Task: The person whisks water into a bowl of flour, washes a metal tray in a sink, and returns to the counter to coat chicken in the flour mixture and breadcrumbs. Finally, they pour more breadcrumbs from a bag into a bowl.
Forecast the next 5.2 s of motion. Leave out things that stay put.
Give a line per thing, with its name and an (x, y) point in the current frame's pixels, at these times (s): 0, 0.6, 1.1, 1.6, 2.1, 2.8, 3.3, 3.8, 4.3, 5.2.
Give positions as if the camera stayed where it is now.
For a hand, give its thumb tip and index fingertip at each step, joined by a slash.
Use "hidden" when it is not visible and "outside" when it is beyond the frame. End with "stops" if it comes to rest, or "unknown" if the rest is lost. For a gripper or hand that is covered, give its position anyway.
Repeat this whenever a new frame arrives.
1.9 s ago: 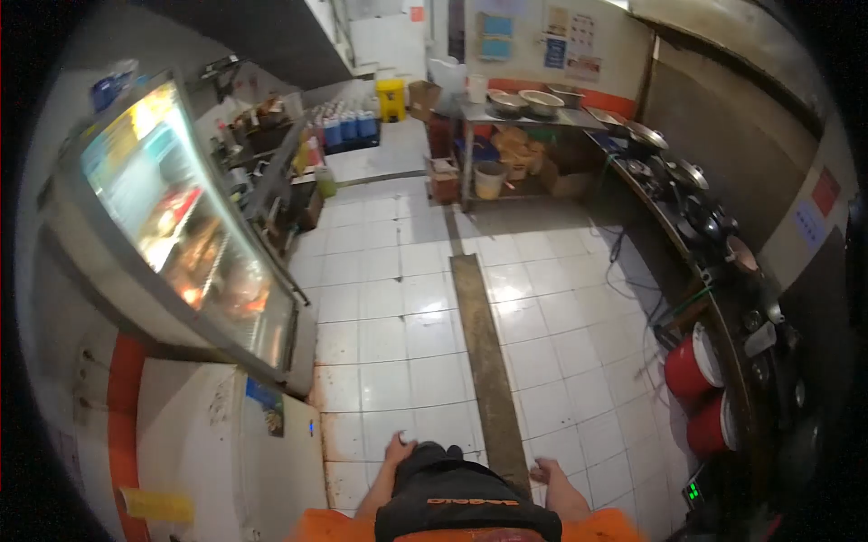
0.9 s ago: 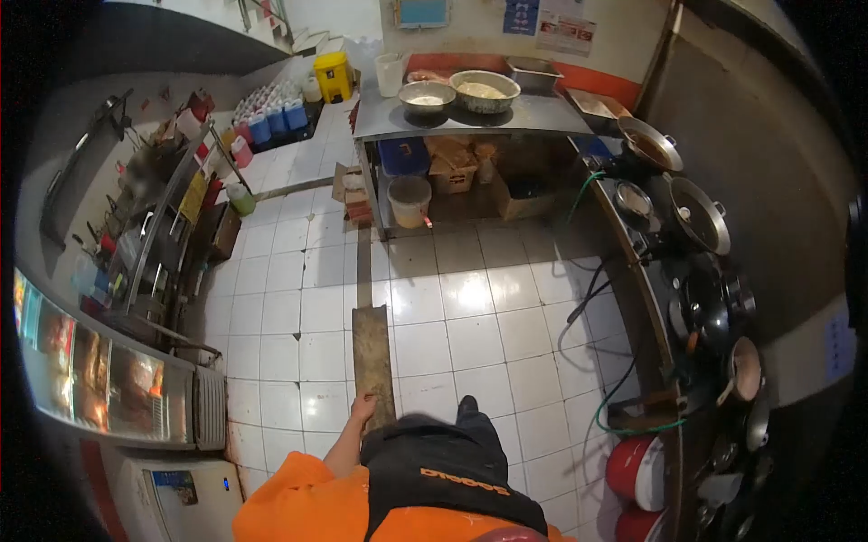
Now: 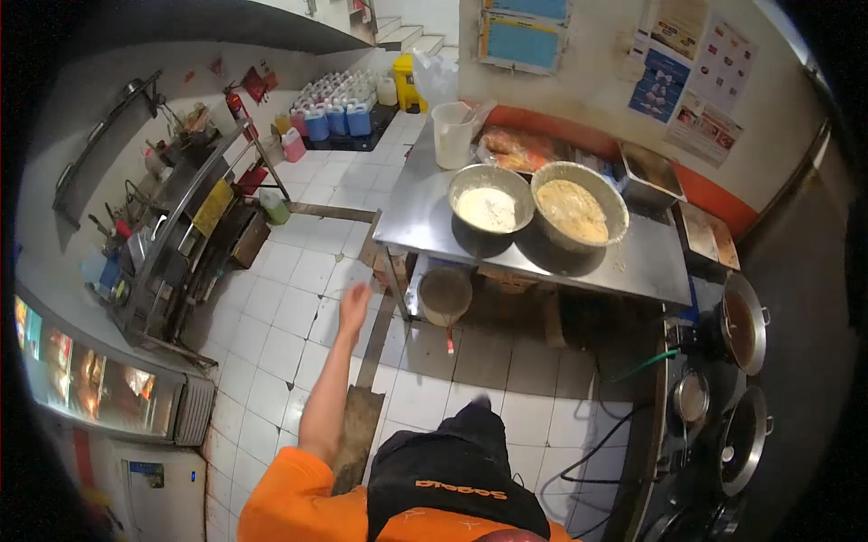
translucent plastic measuring jug: (452, 135) (452, 131) (415, 160) (434, 174) (449, 170) (456, 171) (448, 173) (441, 175) stops
metal whisk: (467, 119) (467, 119) (439, 146) (451, 143) (530, 169) (523, 187) (518, 189) stops
left hand: (368, 293)/(364, 287) (449, 121)/(450, 140) (400, 140)/(395, 150) (423, 156)/(413, 166) (455, 154)/(437, 162) (468, 157)/(443, 160) (460, 157)/(435, 163) (453, 161)/(428, 167) (455, 161)/(428, 169) (459, 157)/(430, 164)
right hand: (515, 503)/(510, 505) (548, 299)/(543, 309) (479, 160)/(490, 155) (446, 160)/(448, 150) (552, 182)/(550, 182) (526, 197)/(529, 194) (518, 194)/(518, 193) (513, 189)/(512, 191) stops

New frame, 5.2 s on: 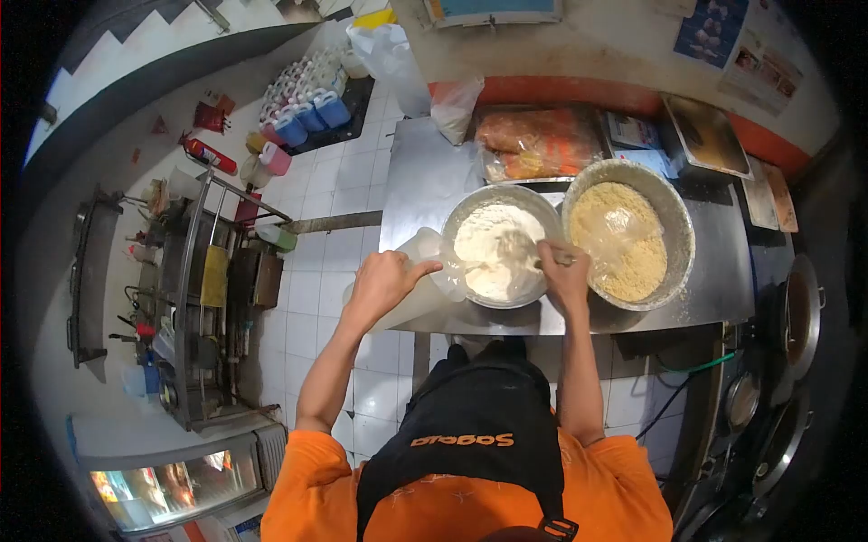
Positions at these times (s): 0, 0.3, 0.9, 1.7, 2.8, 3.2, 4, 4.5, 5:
translucent plastic measuring jug: (418, 278) (420, 270) (396, 208) stops
metal whisk: (536, 253) (534, 253) (530, 263) (517, 240) (443, 247) (490, 206) (519, 259) (509, 269) (504, 272)
steel mixing bowl of flour batter: (503, 245) (503, 245) (503, 245) (495, 248) (488, 258) (485, 257) (483, 264) stops
left hand: (439, 266)/(401, 282) (416, 253)/(394, 272) (369, 221)/(378, 234) (446, 268)/(439, 249) (447, 291)/(441, 272) (449, 298)/(441, 284) (438, 293)/(428, 267) (451, 308)/(435, 278) (455, 311)/(434, 282)
right hand: (533, 253)/(530, 253) (540, 247)/(537, 247) (531, 253)/(532, 255) (508, 229)/(510, 233) (436, 247)/(444, 241) (483, 188)/(494, 195) (510, 257)/(510, 258) (503, 261)/(505, 263) (502, 264)/(500, 265)

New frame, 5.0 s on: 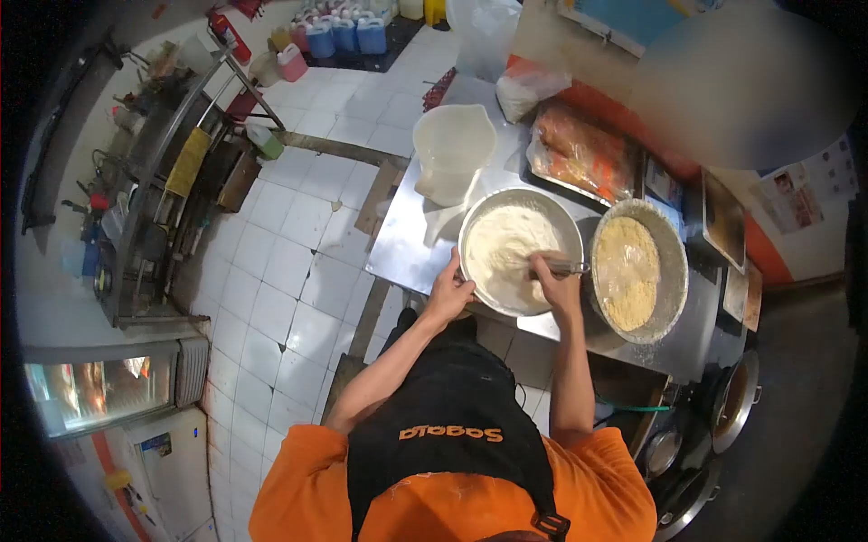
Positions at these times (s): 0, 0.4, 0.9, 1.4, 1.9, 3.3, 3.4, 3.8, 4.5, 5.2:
metal whisk: (540, 264) (546, 267) (539, 254) (540, 267) (539, 246) (533, 269) (541, 275) (555, 264) (532, 262) (531, 280)
left hand: (475, 284)/(459, 247) (471, 284)/(459, 247) (472, 285)/(458, 250) (465, 278)/(451, 244) (464, 277)/(454, 242) (464, 284)/(450, 251) (463, 283)/(448, 251) (461, 288)/(449, 255) (457, 285)/(443, 254) (454, 282)/(445, 250)
right hand: (542, 256)/(537, 256) (546, 256)/(543, 259) (542, 250)/(541, 250) (540, 256)/(537, 257) (538, 239)/(537, 239) (538, 267)/(536, 266) (543, 268)/(540, 268) (547, 265)/(545, 264) (531, 262)/(531, 257) (533, 275)/(532, 271)

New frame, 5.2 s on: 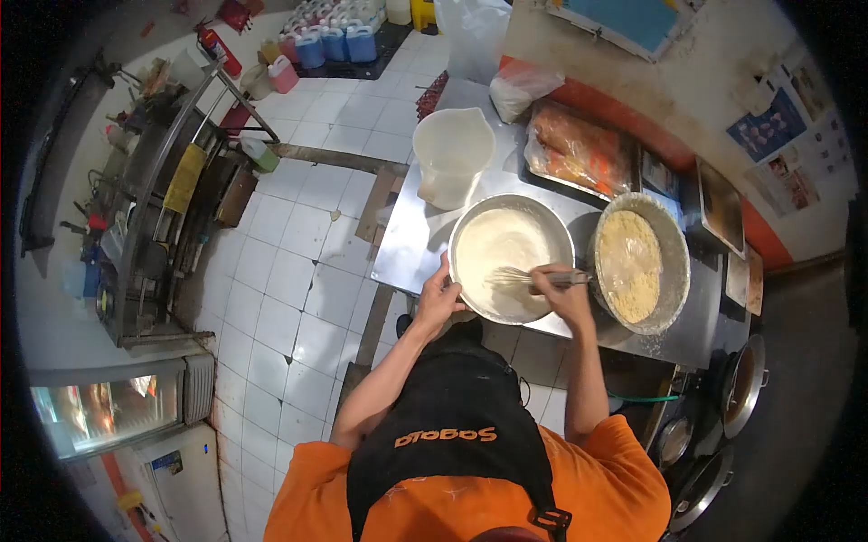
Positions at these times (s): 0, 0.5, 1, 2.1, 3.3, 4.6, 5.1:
metal whisk: (537, 278) (544, 256) (554, 271) (546, 247) (529, 238) (524, 291) (546, 274)
left hand: (460, 284)/(449, 253) (465, 286)/(455, 255) (464, 280)/(451, 250) (469, 278)/(457, 249) (464, 275)/(456, 245) (470, 277)/(463, 247) (467, 275)/(462, 240)
right hand: (538, 273)/(537, 270) (543, 260)/(541, 258) (549, 262)/(549, 261) (548, 249)/(546, 249) (525, 236)/(523, 235) (540, 304)/(540, 295) (549, 290)/(552, 288)

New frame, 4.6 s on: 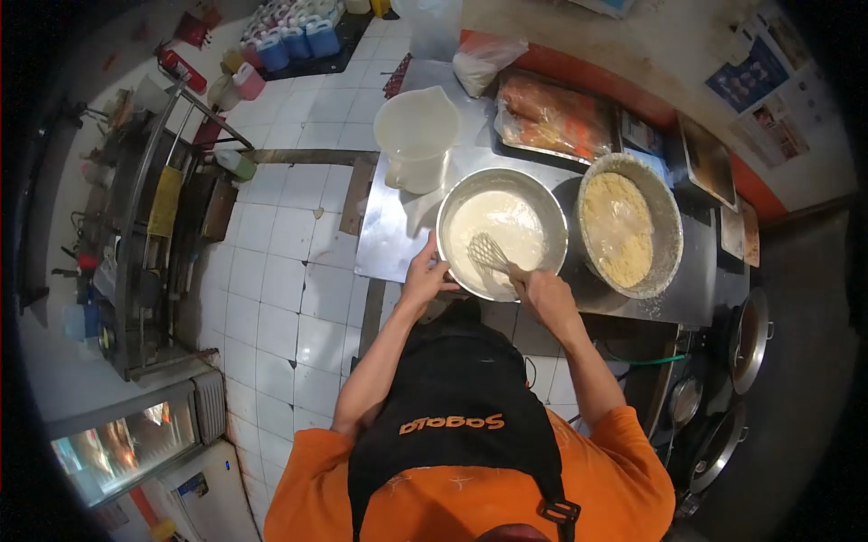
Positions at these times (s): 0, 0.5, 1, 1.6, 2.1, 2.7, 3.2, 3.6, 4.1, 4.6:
metal whisk: (509, 268) (530, 248) (545, 258) (548, 253) (533, 269) (534, 268) (518, 255) (546, 257) (518, 250) (534, 229)
right hand: (526, 280)/(526, 270) (535, 264)/(538, 262) (545, 263)/(547, 266) (548, 260)/(554, 262) (539, 266)/(539, 268) (540, 266)/(542, 270) (534, 258)/(540, 259) (550, 256)/(559, 258) (532, 252)/(545, 255) (539, 242)/(556, 245)

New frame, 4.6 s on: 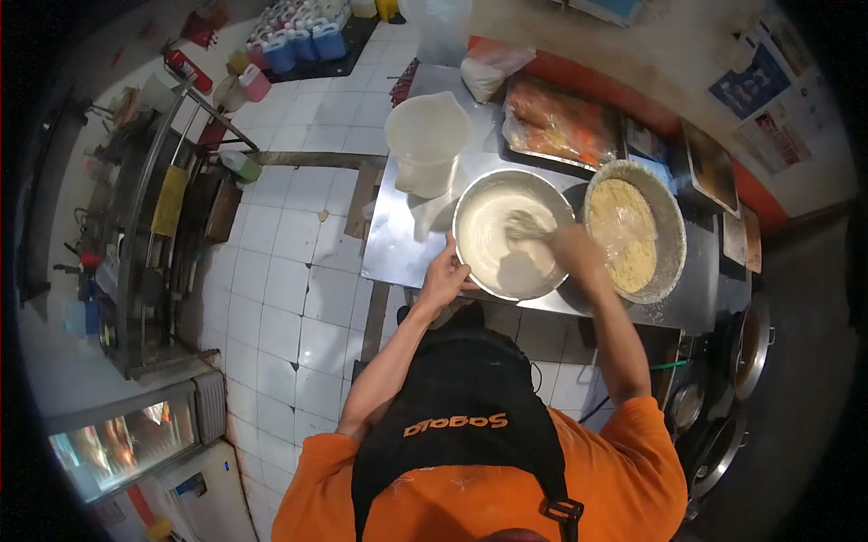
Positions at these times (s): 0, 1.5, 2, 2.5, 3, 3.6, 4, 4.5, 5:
metal whisk: (541, 234) (541, 229) (557, 253) (526, 256) (546, 232) (535, 228) (528, 263) (537, 229) (562, 263)
right hand: (546, 247)/(562, 250) (544, 247)/(558, 250) (555, 254)/(570, 255) (540, 256)/(555, 258) (551, 243)/(566, 245) (549, 243)/(559, 244) (539, 261)/(553, 262) (544, 247)/(557, 246) (560, 261)/(574, 259)

